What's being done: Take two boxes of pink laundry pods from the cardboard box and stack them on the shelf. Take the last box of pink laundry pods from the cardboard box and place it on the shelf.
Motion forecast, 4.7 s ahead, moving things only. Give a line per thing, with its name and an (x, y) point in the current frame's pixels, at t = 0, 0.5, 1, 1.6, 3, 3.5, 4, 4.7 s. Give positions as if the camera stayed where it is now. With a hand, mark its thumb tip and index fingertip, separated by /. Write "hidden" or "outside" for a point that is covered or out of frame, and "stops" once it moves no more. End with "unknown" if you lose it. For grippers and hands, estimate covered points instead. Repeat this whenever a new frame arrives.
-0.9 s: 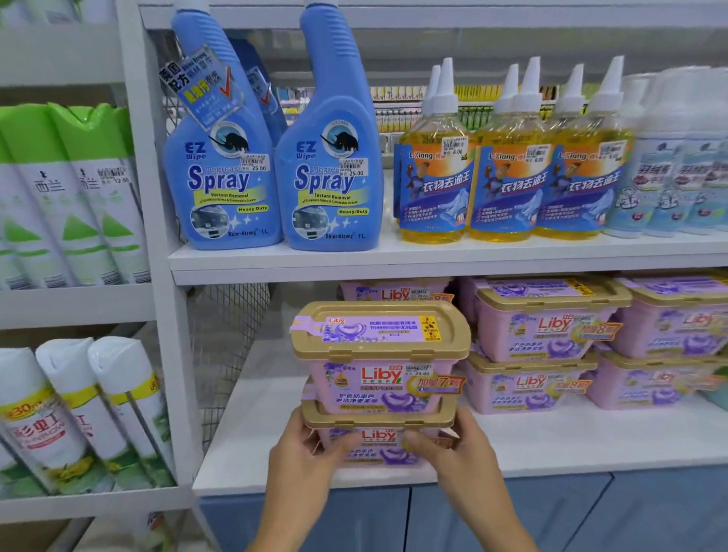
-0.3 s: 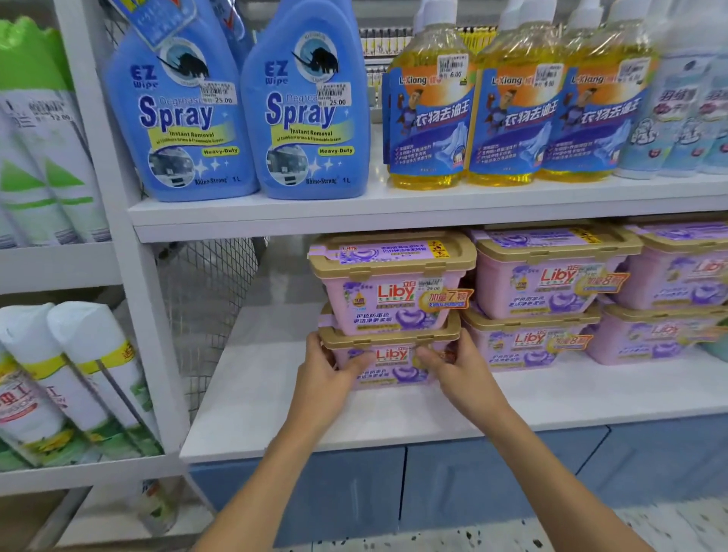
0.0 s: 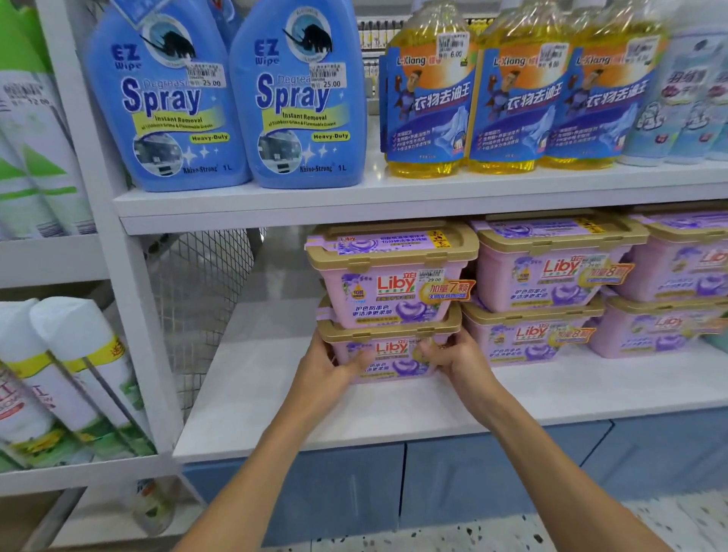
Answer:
pink laundry pod box with gold lid: (390, 348) (390, 346) (392, 341) (401, 336) stops
left hand: (378, 351)/(357, 323) (383, 347)/(371, 315) (378, 345)/(370, 315) (311, 411)/(287, 371) outside outside outside outside
right hand: (416, 349)/(419, 323) (408, 343)/(407, 320) (410, 338)/(407, 316) (393, 403)/(422, 379) outside unknown

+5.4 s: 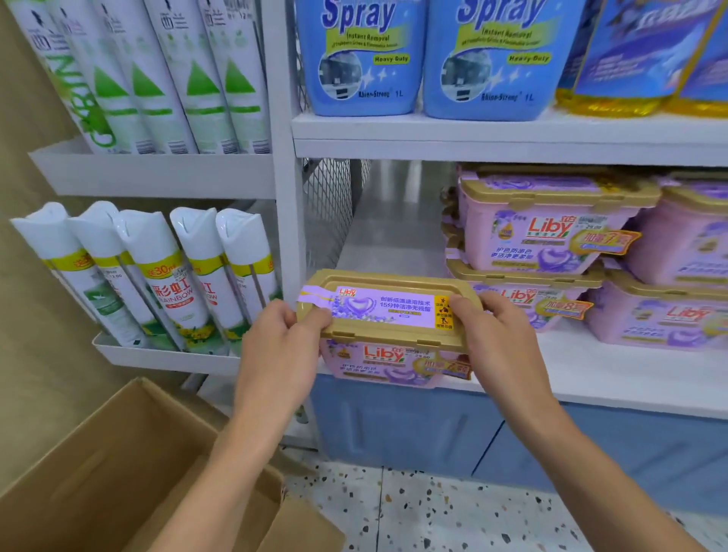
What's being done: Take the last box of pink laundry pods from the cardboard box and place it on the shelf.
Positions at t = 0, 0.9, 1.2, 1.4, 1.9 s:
pink laundry pod box with gold lid: (387, 328) (380, 294) (379, 283) (377, 275) (378, 273)
left hand: (324, 306)/(302, 330) (375, 314)/(325, 295) (367, 305)/(336, 293) (364, 294)/(337, 290) (369, 293)/(334, 284)
right hand: (454, 296)/(450, 317) (404, 316)/(418, 284) (401, 301)/(417, 273) (400, 290)/(413, 265) (401, 289)/(412, 270)

